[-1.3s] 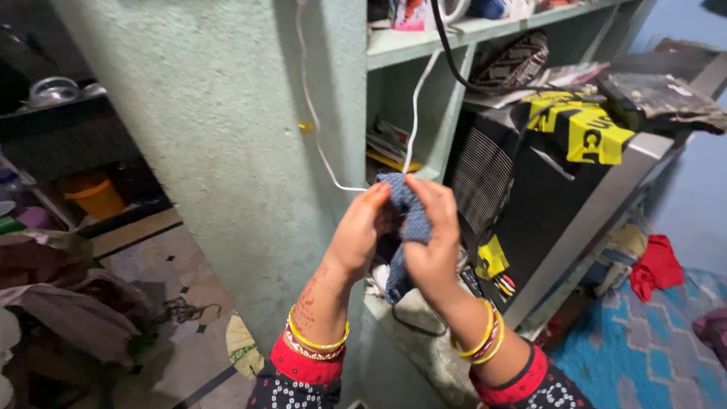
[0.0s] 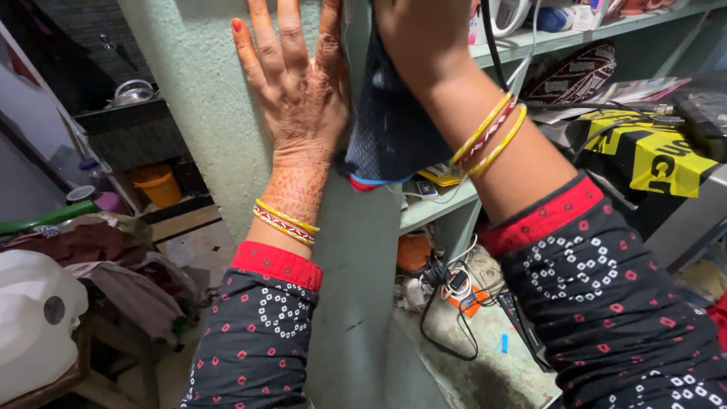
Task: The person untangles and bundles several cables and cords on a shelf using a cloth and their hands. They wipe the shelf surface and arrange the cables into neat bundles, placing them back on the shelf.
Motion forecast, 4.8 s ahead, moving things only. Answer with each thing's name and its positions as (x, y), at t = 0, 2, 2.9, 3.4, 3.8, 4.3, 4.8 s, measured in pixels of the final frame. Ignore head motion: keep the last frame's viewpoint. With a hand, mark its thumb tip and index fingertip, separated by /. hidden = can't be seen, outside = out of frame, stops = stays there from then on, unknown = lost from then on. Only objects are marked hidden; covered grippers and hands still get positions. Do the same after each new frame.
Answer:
dark blue cloth: (392, 119) (393, 137) (424, 197) (417, 231) (421, 259) (440, 352) (454, 354)
long white cable: (398, 191) (367, 178) (379, 121) (399, 197) (411, 222) (411, 206) (411, 206)
left hand: (325, 54)/outside (311, 57)/(297, 8) (399, 205)/(391, 159) (387, 234)/(378, 203) (400, 255)/(396, 234) (403, 291)/(405, 282) (412, 306)/(405, 276)
right hand: outside (377, 18)/(380, 6) (357, 54)/(384, 77) (384, 158)/(396, 153) (410, 235)/(420, 231) (469, 337)/(472, 323) (458, 370)/(460, 347)

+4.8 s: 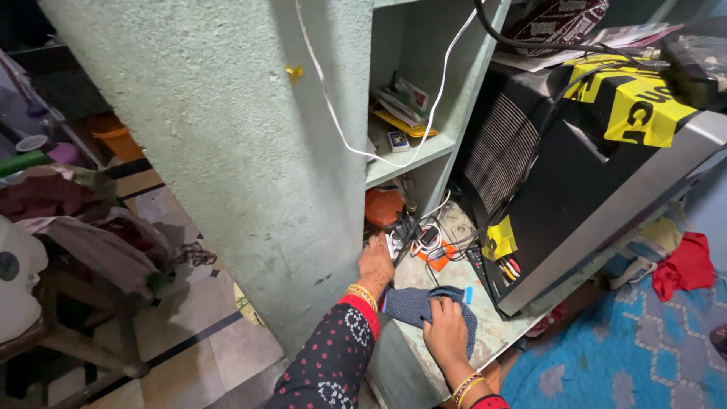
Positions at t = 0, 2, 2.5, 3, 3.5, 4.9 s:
dark blue cloth: (425, 307) (420, 317) (420, 317) (446, 288) (418, 272) (451, 326)
white charger with coiled cable: (392, 244) (375, 238) (385, 234) (397, 240) (399, 240) (428, 282)
left hand: (387, 261)/(381, 232) (376, 234)/(386, 231) (384, 232)/(393, 227) (405, 249)/(403, 228) (415, 253)/(413, 230) (421, 283)/(431, 252)
right hand: (428, 321)/(431, 300) outside (439, 300)/(449, 278) (484, 283)/(486, 259) (448, 268)/(435, 248) (464, 281)/(458, 266)

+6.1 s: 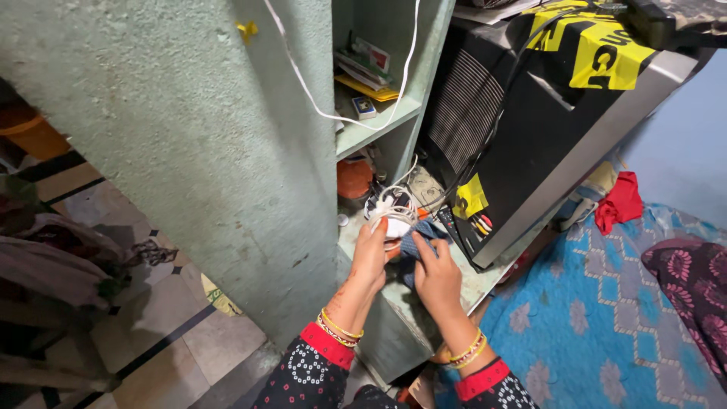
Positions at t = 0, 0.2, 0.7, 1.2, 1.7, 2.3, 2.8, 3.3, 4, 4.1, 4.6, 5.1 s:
dark blue cloth: (416, 248) (423, 274) (432, 287) (433, 283) (423, 280) (423, 279) (423, 278) (404, 264) (404, 273) (402, 283) (403, 299) (417, 301)
white charger with coiled cable: (393, 218) (403, 213) (438, 232) stops
black charger with bundled cable: (379, 199) (379, 199) (379, 199) (379, 199) (375, 194) (385, 186) (371, 201) (389, 238) (394, 241) (398, 239) (412, 242) (422, 243)
left hand: (383, 219)/(390, 218) (387, 215)/(396, 219) (434, 228)/(427, 226) (435, 231)/(418, 227) (386, 196)/(362, 202) (397, 194)/(377, 194) (382, 207)/(363, 198) (400, 252)/(398, 224) (390, 233)/(393, 226) (387, 230)/(392, 222) (405, 242)/(403, 233) (415, 243)/(418, 241)
right hand: (422, 260)/(416, 236) (439, 281)/(434, 261) (428, 302)/(430, 288) (428, 299)/(430, 285) (427, 299)/(429, 285) (429, 298)/(430, 284) (430, 296)/(432, 284) (414, 250)/(415, 235) (418, 238)/(408, 225) (424, 237)/(414, 225) (408, 259)/(426, 234) (444, 265)/(458, 250)

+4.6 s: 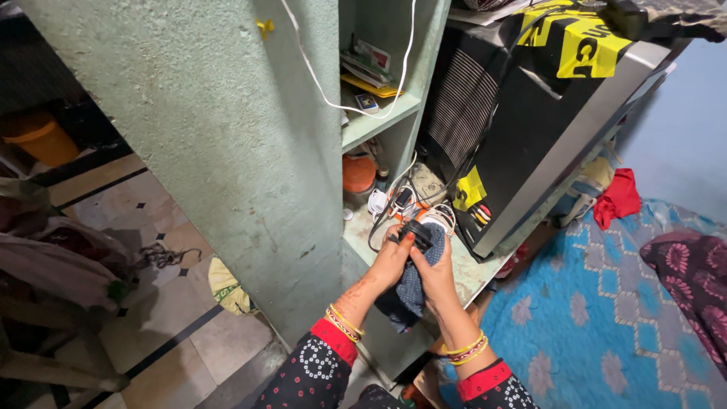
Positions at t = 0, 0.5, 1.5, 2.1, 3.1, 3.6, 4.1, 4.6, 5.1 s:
dark blue cloth: (409, 286) (422, 290) (427, 299) (425, 301) (421, 301) (416, 299) (415, 298) (407, 289) (407, 259)
black charger with bundled cable: (416, 234) (426, 235) (447, 216) (446, 217) (442, 212) stops
white charger with wrapped cable: (377, 202) (377, 202) (377, 202) (377, 202) (377, 202) (379, 199) (378, 197) (393, 214) (403, 216)
left hand: (410, 235)/(407, 226) (418, 236)/(422, 235) (446, 215)/(429, 210) (441, 217)/(424, 209) (427, 212)/(418, 202) (388, 203)/(369, 207) (386, 204)/(372, 205) (397, 221)/(393, 214) (406, 227)/(407, 215)
right hand: (413, 248)/(430, 225) (448, 256)/(460, 241) (441, 282)/(442, 262) (441, 282)/(442, 263) (439, 281)/(441, 263) (439, 281)/(441, 262) (440, 281)/(443, 262) (431, 258)/(437, 240) (418, 240)/(420, 215)

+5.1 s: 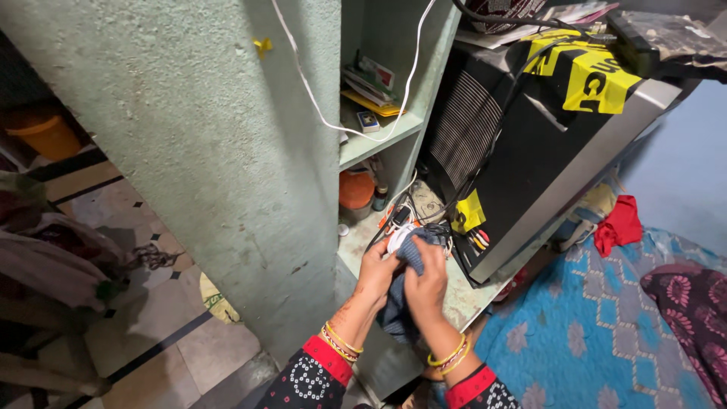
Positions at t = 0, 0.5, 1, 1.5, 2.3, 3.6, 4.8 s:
dark blue cloth: (401, 284) (412, 296) (404, 296) (408, 295) (404, 342) (396, 323) (398, 311)
white charger with wrapped cable: (400, 237) (418, 245) (398, 240) (406, 242) (459, 270) stops
thick black power cord: (375, 237) (375, 237) (375, 237) (375, 237) (375, 237) (388, 257) (387, 200)
left hand: (403, 249)/(403, 236) (407, 247)/(408, 237) (407, 248)/(402, 233) (414, 251)/(416, 240) (455, 283)/(454, 263) (370, 257)/(365, 252) (382, 223)/(387, 211)
right hand: (413, 265)/(416, 239) (435, 255)/(431, 239) (414, 268)/(419, 246) (423, 259)/(428, 241) (414, 315)/(416, 308) (414, 311)/(416, 292) (424, 284)/(430, 267)

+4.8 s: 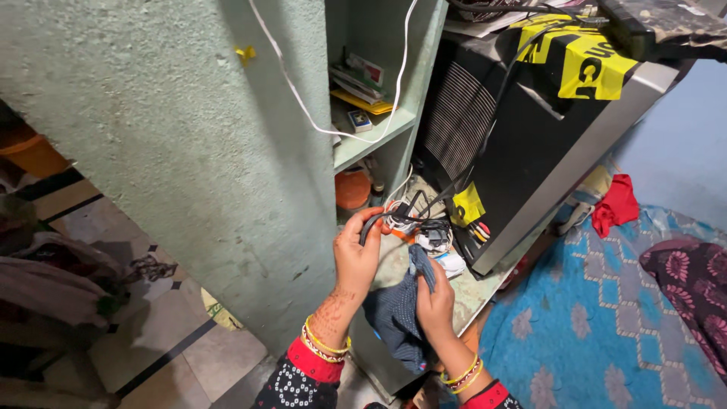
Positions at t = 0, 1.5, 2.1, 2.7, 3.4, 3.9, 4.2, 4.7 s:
dark blue cloth: (400, 310) (408, 240) (403, 249) (414, 250) (437, 266) (374, 249) stops
thick black power cord: (378, 219) (378, 206) (346, 238) (345, 237) (390, 217) (386, 194) (381, 197) (372, 193)
left hand: (377, 224)/(381, 212) (366, 218)/(359, 194) (395, 233)/(391, 211) (390, 235)/(399, 226) (390, 204)/(391, 192) (399, 205)/(405, 197) (408, 212)/(406, 217) (397, 243)/(399, 214)
right hand: (423, 280)/(429, 263) (427, 228)/(431, 199) (419, 245)/(410, 213) (436, 221)/(435, 201) (481, 268)/(477, 237) (404, 240)/(435, 207) (407, 227)/(408, 197) (435, 217)/(426, 196)

